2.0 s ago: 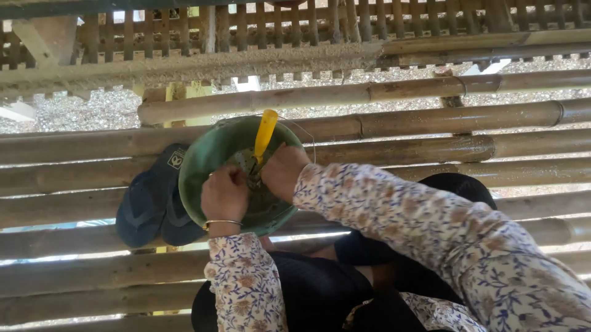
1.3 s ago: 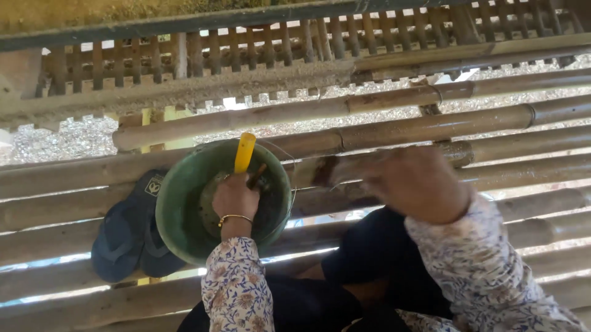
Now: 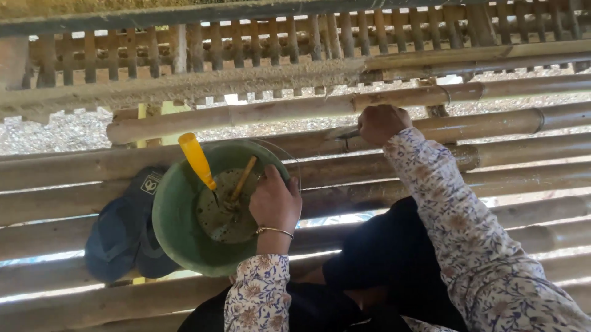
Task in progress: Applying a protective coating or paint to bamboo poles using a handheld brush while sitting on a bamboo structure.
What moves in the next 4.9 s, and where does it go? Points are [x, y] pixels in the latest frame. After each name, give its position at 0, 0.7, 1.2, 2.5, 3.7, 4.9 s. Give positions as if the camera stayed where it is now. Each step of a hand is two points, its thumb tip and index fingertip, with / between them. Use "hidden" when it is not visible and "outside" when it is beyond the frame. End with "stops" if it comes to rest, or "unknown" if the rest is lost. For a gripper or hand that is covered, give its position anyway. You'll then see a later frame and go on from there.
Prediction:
paintbrush with orange-red handle: [351, 133] [333, 147] [346, 140] [365, 145] [403, 145] [361, 138]
right hand: [362, 126]/[364, 132] [349, 152]/[344, 165] [372, 152]/[374, 152] [380, 156]/[388, 155] [394, 157]/[401, 149] [386, 156]/[377, 142]

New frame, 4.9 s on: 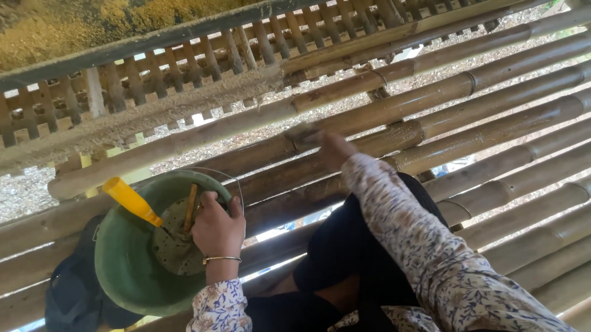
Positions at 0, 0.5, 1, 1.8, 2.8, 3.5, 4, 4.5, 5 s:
paintbrush with orange-red handle: [311, 137] [300, 133] [275, 163] [327, 142] [205, 219] [186, 214] [310, 125] [334, 90] [307, 108]
green plastic bucket: [164, 243] [169, 241] [169, 241] [170, 232] [165, 238] [165, 238] [165, 238] [163, 234] [160, 232]
left hand: [236, 201]/[218, 200] [239, 199]/[222, 197] [239, 199]/[220, 197] [242, 201]/[226, 200] [183, 232]/[180, 213] [199, 227]/[193, 226] [253, 195]/[222, 176] [243, 181]/[197, 167] [241, 175]/[191, 177]
right hand: [339, 150]/[328, 138] [317, 140]/[320, 137] [285, 184]/[283, 176] [323, 157]/[326, 152] [208, 221]/[206, 214] [186, 223]/[194, 217] [315, 120]/[314, 120] [327, 87]/[330, 87] [306, 110]/[305, 103]

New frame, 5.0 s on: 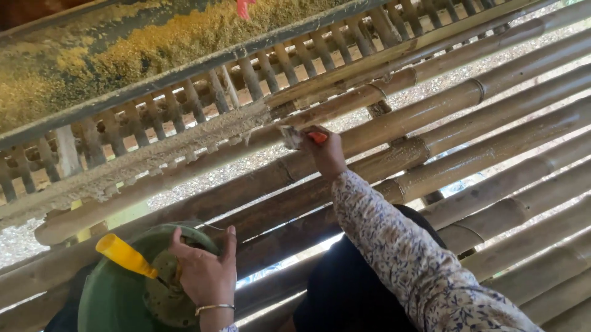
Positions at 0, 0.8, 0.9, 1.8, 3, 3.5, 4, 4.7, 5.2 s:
paintbrush with orange-red handle: [303, 138] [340, 118] [337, 119] [303, 137] [320, 120] [317, 123] [292, 136] [299, 127] [290, 132]
green plastic bucket: [151, 288] [150, 287] [151, 288] [151, 284] [164, 263] stops
left hand: [232, 227]/[178, 231] [217, 233]/[188, 237] [216, 233]/[189, 237] [223, 238]/[191, 235] [248, 241]/[222, 226] stops
right hand: [302, 140]/[300, 133] [344, 114]/[342, 114] [342, 115]/[341, 114] [299, 146]/[300, 145] [316, 128]/[313, 109] [310, 137]/[314, 112] [288, 142]/[284, 122] [297, 138]/[288, 121] [280, 149]/[277, 128]

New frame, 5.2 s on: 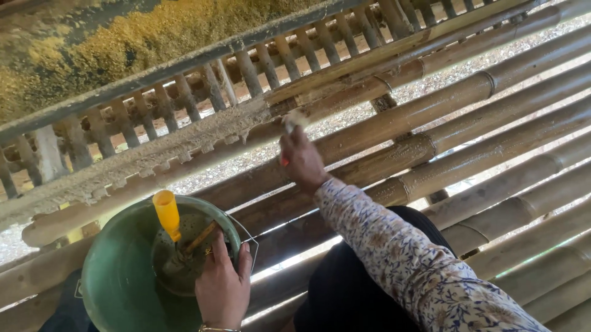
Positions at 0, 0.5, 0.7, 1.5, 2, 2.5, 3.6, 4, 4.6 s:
paintbrush with orange-red handle: [292, 132] [307, 119] [293, 132] [307, 117] [276, 139] [280, 143] [325, 113] [338, 111] [323, 120]
right hand: [281, 150]/[278, 127] [302, 137]/[296, 129] [291, 137]/[283, 109] [298, 132]/[291, 114] [273, 147]/[276, 154] [273, 154]/[274, 145] [319, 126]/[322, 95] [329, 123]/[334, 96] [324, 116]/[318, 115]

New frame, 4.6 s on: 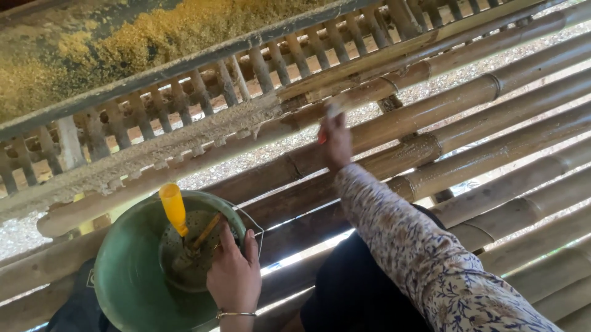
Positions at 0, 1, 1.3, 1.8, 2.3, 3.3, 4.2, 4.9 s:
paintbrush with orange-red handle: [331, 116] [345, 110] [365, 102] [274, 144] [335, 113] [286, 138] [259, 174] [129, 307]
green plastic bucket: [170, 266] [155, 273] [155, 272] [156, 275] [156, 256] [181, 260] [161, 284] [176, 283]
left hand: [252, 234]/[224, 221] [237, 240]/[212, 224] [238, 237]/[216, 226] [238, 237]/[221, 232] [236, 245]/[216, 226] [260, 245]/[242, 222] [237, 248]/[219, 235] [254, 256]/[254, 259]
right hand: [331, 111]/[326, 111] [341, 131]/[334, 119] [360, 103]/[371, 82] [271, 159]/[267, 153] [333, 118]/[336, 104] [282, 145]/[284, 143] [263, 173]/[262, 175] [120, 315]/[129, 307]

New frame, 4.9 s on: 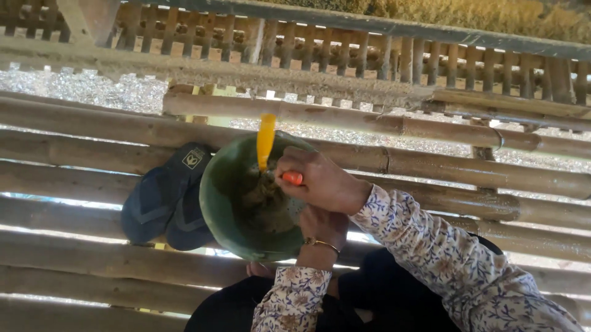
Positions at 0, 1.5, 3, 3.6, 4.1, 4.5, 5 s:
paintbrush with orange-red handle: [282, 179] [356, 147] [371, 131] [387, 132] [356, 142] [363, 141] [391, 140]
green plastic bucket: [261, 196] [264, 207] stops
left hand: [336, 209]/[329, 212] [342, 221]/[319, 223] [339, 197]/[317, 201] stops
right hand: [274, 180]/[281, 179] [371, 149]/[367, 145] [378, 130]/[380, 134] [388, 133]/[389, 139] [355, 152]/[354, 144] [358, 153]/[360, 144] [389, 147]/[391, 142]

